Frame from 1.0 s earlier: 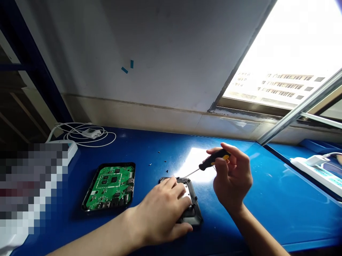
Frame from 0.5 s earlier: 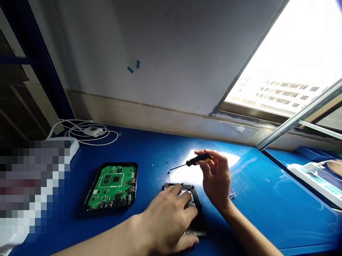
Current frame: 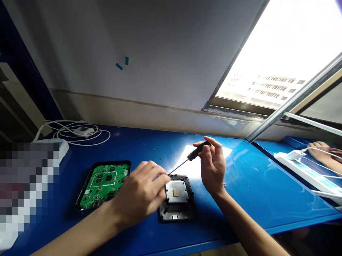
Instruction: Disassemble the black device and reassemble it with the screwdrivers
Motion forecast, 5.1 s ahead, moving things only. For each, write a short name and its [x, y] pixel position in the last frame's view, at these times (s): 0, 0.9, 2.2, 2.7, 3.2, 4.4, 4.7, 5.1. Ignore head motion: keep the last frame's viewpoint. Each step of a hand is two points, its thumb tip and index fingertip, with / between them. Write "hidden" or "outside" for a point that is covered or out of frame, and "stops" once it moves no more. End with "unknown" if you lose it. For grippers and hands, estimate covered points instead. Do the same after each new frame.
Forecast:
black and yellow screwdriver: [192, 155] [186, 161] [186, 160] [188, 161] [189, 163] [191, 173] [185, 169] [179, 168]
small black screw: [163, 176] [168, 191] [166, 190] [167, 191] [167, 191] hidden hidden hidden
left hand: [165, 181]/[169, 183] [152, 180]/[163, 193] [156, 184]/[165, 194] [156, 184]/[165, 194] [158, 185]/[164, 194] [158, 183]/[164, 194] [158, 183]/[164, 193] [155, 186]/[163, 194]
right hand: [204, 146]/[203, 139] [194, 149]/[190, 143] [193, 147]/[191, 142] [195, 149]/[193, 143] [196, 153]/[195, 144] [185, 175]/[190, 161] [184, 167]/[180, 153] [181, 160]/[173, 145]

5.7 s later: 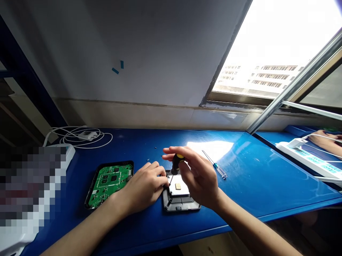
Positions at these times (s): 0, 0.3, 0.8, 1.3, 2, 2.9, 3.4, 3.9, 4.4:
black and yellow screwdriver: [176, 165] [179, 165] [185, 164] [179, 160] [175, 163] [177, 163] [175, 164] [177, 165] [178, 162]
left hand: [161, 182]/[166, 189] [161, 182]/[166, 188] [162, 182]/[166, 188] [161, 182]/[166, 189] [160, 183]/[165, 189] [165, 188]/[166, 188] [166, 190]/[166, 188] stops
right hand: [180, 160]/[168, 152] [174, 156]/[172, 153] [177, 161]/[176, 150] [173, 157]/[174, 140] [170, 160]/[167, 148] [175, 156]/[171, 148] [175, 161]/[169, 146] [178, 162]/[170, 147] [174, 161]/[170, 149]

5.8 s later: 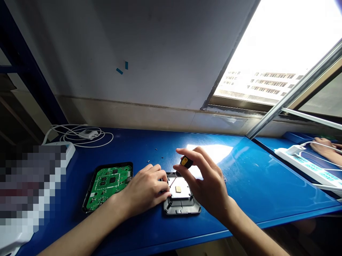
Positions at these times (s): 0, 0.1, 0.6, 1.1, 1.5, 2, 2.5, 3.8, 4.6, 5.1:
right hand: [177, 163]/[176, 151] [178, 162]/[176, 150] [182, 163]/[177, 144] [181, 162]/[178, 153] [176, 165]/[173, 150] [178, 161]/[171, 147] [179, 163]/[171, 149] [181, 163]/[177, 149] [174, 161]/[172, 151] [180, 164]/[174, 152]

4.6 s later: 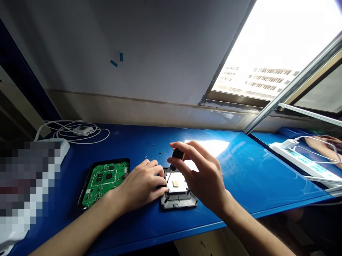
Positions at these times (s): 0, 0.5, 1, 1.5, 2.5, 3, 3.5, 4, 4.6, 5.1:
black and yellow screwdriver: [175, 160] [178, 160] [177, 162] [178, 155] [185, 144] [185, 147] [186, 149] [187, 152] stops
green circuit board: [105, 181] [105, 181] [105, 181] [105, 181] [105, 181] [141, 186] [151, 185] [154, 183] stops
black plastic case tray: [104, 184] [104, 184] [104, 184] [104, 184] [105, 186] [148, 188] [155, 186] [154, 183] stops
left hand: [165, 188]/[162, 190] [165, 188]/[163, 189] [164, 188]/[163, 189] [162, 200]/[165, 188] [88, 197]/[102, 158] [128, 201]/[137, 160] [139, 209]/[148, 161] [142, 215]/[145, 161] [140, 214]/[145, 159] [141, 211]/[146, 160]
right hand: [171, 156]/[169, 146] [177, 158]/[171, 147] [176, 160]/[169, 150] [174, 149]/[170, 135] [180, 148]/[180, 145] [179, 144]/[181, 144] [165, 158]/[167, 144] [170, 204]/[167, 175] [173, 201]/[166, 179] [172, 186]/[161, 168]

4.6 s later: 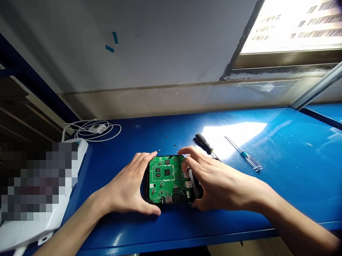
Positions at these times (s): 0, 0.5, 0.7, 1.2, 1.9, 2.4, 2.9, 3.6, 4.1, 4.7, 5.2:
green circuit board: [170, 180] [169, 179] [168, 177] [170, 158] [168, 159] [169, 155] [169, 154] [170, 158] [161, 166] [165, 157] [167, 154]
left hand: [158, 211]/[159, 154] [159, 210]/[159, 154] [159, 211]/[158, 153] [161, 214]/[151, 143] [157, 172]/[158, 130] [158, 169]/[157, 130] [160, 170]/[156, 129] [161, 164]/[167, 135] [172, 184]/[145, 130] [167, 176]/[147, 130] [159, 168]/[153, 128]
right hand: [195, 201]/[184, 175] [192, 184]/[176, 164] [190, 181]/[173, 156] [190, 164]/[182, 136] [190, 168]/[179, 138] [178, 172]/[178, 127] [177, 170]/[180, 127] [171, 180]/[173, 135] [170, 190]/[168, 133] [174, 182]/[178, 125] [178, 172]/[180, 124]

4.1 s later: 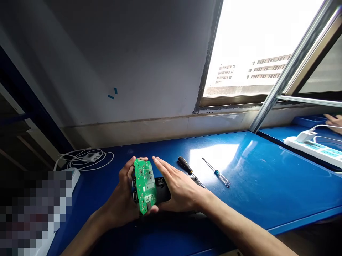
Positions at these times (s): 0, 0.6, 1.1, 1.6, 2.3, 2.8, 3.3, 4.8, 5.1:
green circuit board: [145, 186] [149, 179] [151, 176] [151, 177] [153, 178] [147, 178] [143, 182] [147, 182] [147, 185]
black plastic case tray: [157, 203] [157, 203] [157, 203] [157, 203] [157, 203] [157, 203] [157, 203] [157, 203] [153, 210]
left hand: [156, 204]/[134, 158] [152, 197]/[135, 157] [146, 191]/[140, 155] [144, 190]/[143, 157] [148, 187]/[152, 162] [150, 186]/[147, 159] [152, 205]/[136, 152] [139, 236]/[136, 180] [141, 232]/[142, 177]
right hand: [156, 212]/[152, 158] [159, 204]/[160, 152] [163, 194]/[161, 150] [163, 194]/[160, 151] [160, 195]/[156, 155] [155, 198]/[163, 155] [155, 204]/[152, 162] [166, 188]/[157, 160] [169, 190]/[156, 162]

